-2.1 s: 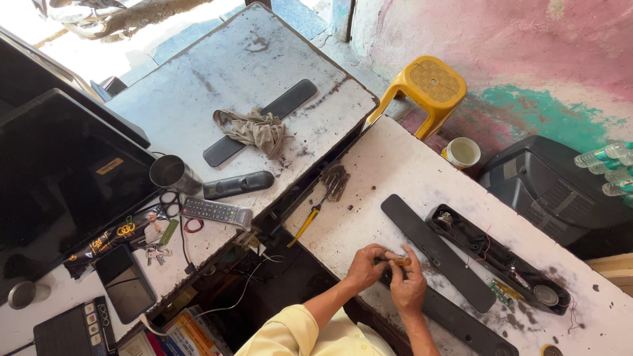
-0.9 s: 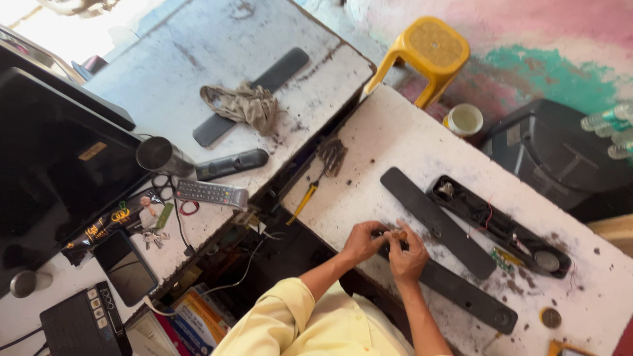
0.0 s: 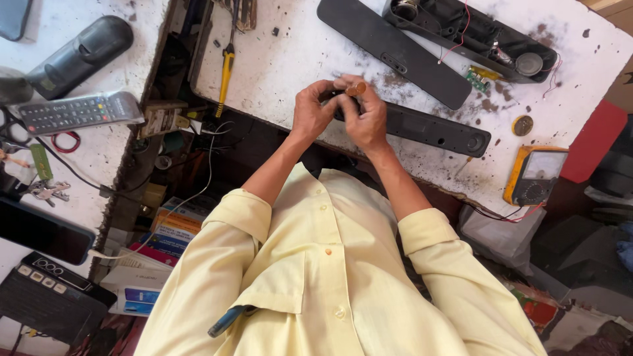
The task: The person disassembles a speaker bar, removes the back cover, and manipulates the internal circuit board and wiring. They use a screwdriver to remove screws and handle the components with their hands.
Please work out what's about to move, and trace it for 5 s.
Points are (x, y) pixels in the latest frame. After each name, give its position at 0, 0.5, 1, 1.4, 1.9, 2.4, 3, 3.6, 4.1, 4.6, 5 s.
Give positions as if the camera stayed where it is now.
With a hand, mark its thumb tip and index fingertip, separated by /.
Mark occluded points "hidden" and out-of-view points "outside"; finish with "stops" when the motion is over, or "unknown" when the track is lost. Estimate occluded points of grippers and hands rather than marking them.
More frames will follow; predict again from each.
black speaker bar: (410, 124) (409, 125) (406, 126) (408, 122) (405, 127) (406, 128) (412, 124) (407, 119) (393, 111) (394, 112) (401, 116)
orange-handled screwdriver: (353, 90) (367, 84) (377, 92) (356, 108) (338, 119) (322, 120) (339, 109) (337, 102) stops
left hand: (341, 96)/(342, 87) (343, 104)/(339, 85) (331, 97)/(336, 83) (320, 112)/(331, 96) (334, 120)/(334, 111) (331, 118)/(325, 106) (329, 114)/(334, 97) (327, 106)/(326, 101) (331, 105)/(325, 104) (334, 107)/(330, 82) (333, 106)/(330, 80)
right hand: (342, 96)/(343, 80) (354, 89)/(358, 75) (358, 98)/(363, 88) (348, 112)/(349, 103) (328, 125)/(342, 102) (336, 119)/(321, 110) (329, 125)/(322, 102) (331, 107)/(328, 84) (325, 108)/(329, 93) stops

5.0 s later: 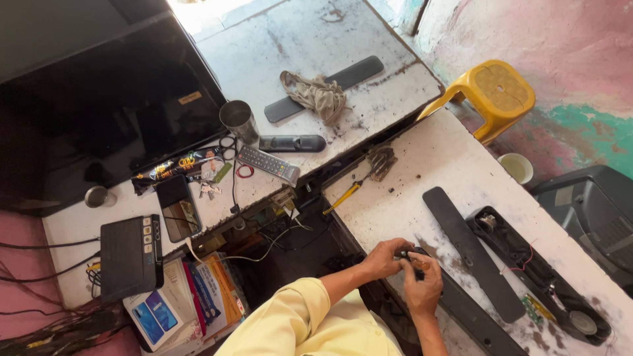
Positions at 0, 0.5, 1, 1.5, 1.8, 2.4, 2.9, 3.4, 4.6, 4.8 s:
black speaker bar: (458, 307) (469, 314) (468, 323) (464, 313) (462, 312) (453, 301) (470, 316) stops
orange-handled screwdriver: (416, 263) (417, 261) (421, 274) (421, 272) (431, 273) (481, 302) (459, 288) (466, 288) (448, 301) (447, 303)
left hand: (405, 263)/(413, 245) (407, 264)/(410, 244) (409, 273)/(417, 260) (409, 268)/(418, 253) (412, 271)/(418, 252) (412, 272)/(419, 256) (387, 310)/(405, 310) outside outside outside
right hand: (405, 261)/(411, 254) (413, 264)/(423, 248) (417, 276)/(419, 267) (411, 269)/(418, 261) (421, 270)/(427, 260) (464, 291)/(474, 289) (449, 282)/(452, 278) (452, 279)/(464, 271) (438, 298)/(453, 296) (430, 295)/(447, 290)

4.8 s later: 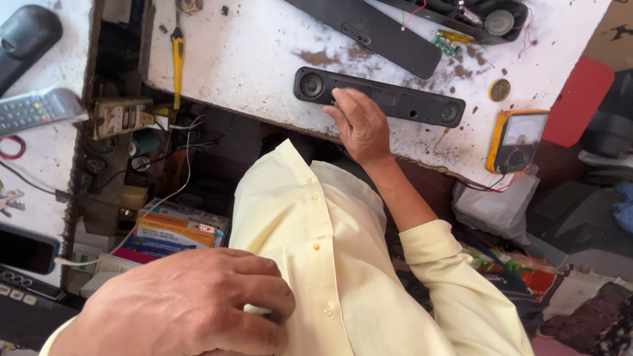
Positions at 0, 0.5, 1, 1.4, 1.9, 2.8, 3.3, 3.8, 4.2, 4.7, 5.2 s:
orange-handled screwdriver: (344, 105) (347, 105) (399, 86) (383, 86) (380, 88) (376, 88) (394, 83) (414, 97) (377, 112) (372, 111) (371, 112)
left hand: outside/(265, 348) outside/(263, 355) (267, 347)/(281, 337) (271, 347)/(269, 337) (240, 333)/(287, 344) (261, 343)/(276, 337) (242, 338)/(248, 333) (265, 344)/(285, 345) (254, 327)/(269, 321) outside/(283, 352) (265, 344)/(286, 346)
right hand: (325, 111)/(334, 92) (331, 107)/(349, 78) (392, 86)/(419, 72) (370, 88)/(388, 74) (370, 88)/(375, 70) (360, 88)/(367, 78) (380, 83)/(385, 74) (394, 98)/(404, 88) (365, 109)/(367, 103) (358, 109)/(365, 100) (358, 106)/(363, 95)

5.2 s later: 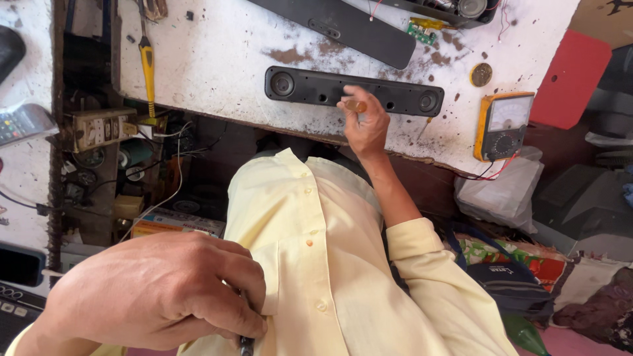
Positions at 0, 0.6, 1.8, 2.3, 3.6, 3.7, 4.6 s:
orange-handled screwdriver: (354, 106) (371, 97) (393, 87) (444, 90) (462, 117) stops
left hand: (235, 334)/(256, 336) (234, 327)/(252, 335) (229, 338)/(236, 338) (236, 353)/(238, 328) (253, 336)/(227, 319) (261, 329)/(239, 312) (283, 105)/(284, 65)
right hand: (343, 101)/(346, 89) (356, 99)/(365, 91) (372, 88)/(382, 80) (424, 86)/(429, 82) (291, 331)/(271, 324) (303, 337)/(280, 323) (400, 119)/(435, 77)

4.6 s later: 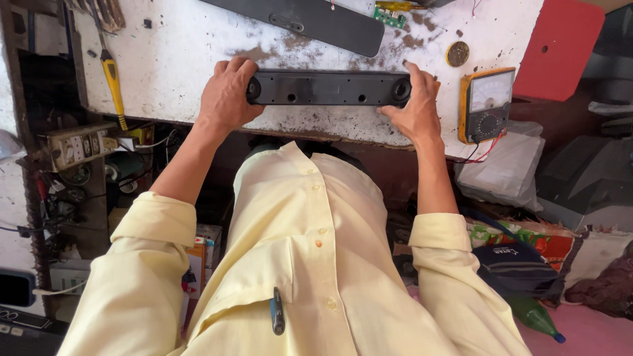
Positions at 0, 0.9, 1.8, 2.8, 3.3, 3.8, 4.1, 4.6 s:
black speaker bar: (328, 88) (317, 80) (314, 86) (316, 81) (313, 64) (303, 90) (306, 123) (308, 127)
left hand: (257, 110)/(252, 70) (231, 76)/(235, 58) (243, 97)/(238, 59) (244, 95)/(228, 41) (242, 49)/(229, 24) (220, 51)/(216, 60) (227, 91)/(204, 101) (214, 84)/(207, 88)
right hand: (379, 112)/(409, 66) (368, 103)/(397, 83) (371, 112)/(405, 81) (376, 114)/(405, 76) (385, 82)/(397, 68) (391, 83)/(390, 99) (379, 103)/(392, 119) (343, 100)/(344, 95)

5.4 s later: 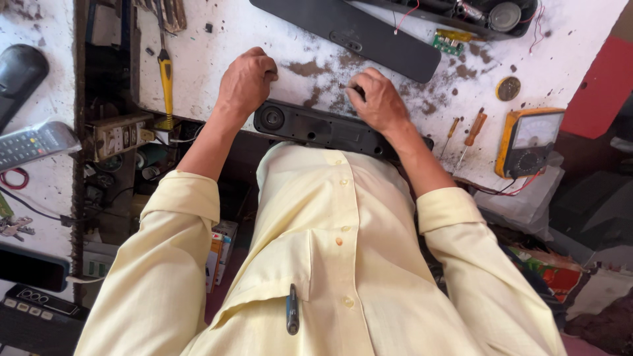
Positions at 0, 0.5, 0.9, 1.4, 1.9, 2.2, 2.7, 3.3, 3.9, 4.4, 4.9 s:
black speaker bar: (343, 133) (343, 133) (343, 133) (343, 133) (347, 126) (344, 128) (342, 85) (351, 95) (351, 80) (366, 71) (345, 127)
left hand: (272, 74)/(273, 74) (285, 69)/(287, 66) (308, 73)/(322, 75) (216, 60)/(220, 47) (251, 71)/(233, 78) (269, 90)/(268, 107) (278, 90)/(267, 43) (280, 95)/(288, 60) (290, 85)/(286, 43) (298, 43)/(287, 36) (277, 100)/(262, 107)
right hand: (348, 92)/(352, 89) (333, 92)/(346, 81) (319, 95)/(322, 89) (436, 121)/(436, 118) (439, 135)/(438, 135) (439, 124)/(432, 140) (415, 125)/(443, 101) (422, 127)/(436, 97) (428, 121)/(452, 84) (476, 83)/(461, 83) (427, 122)/(423, 135)

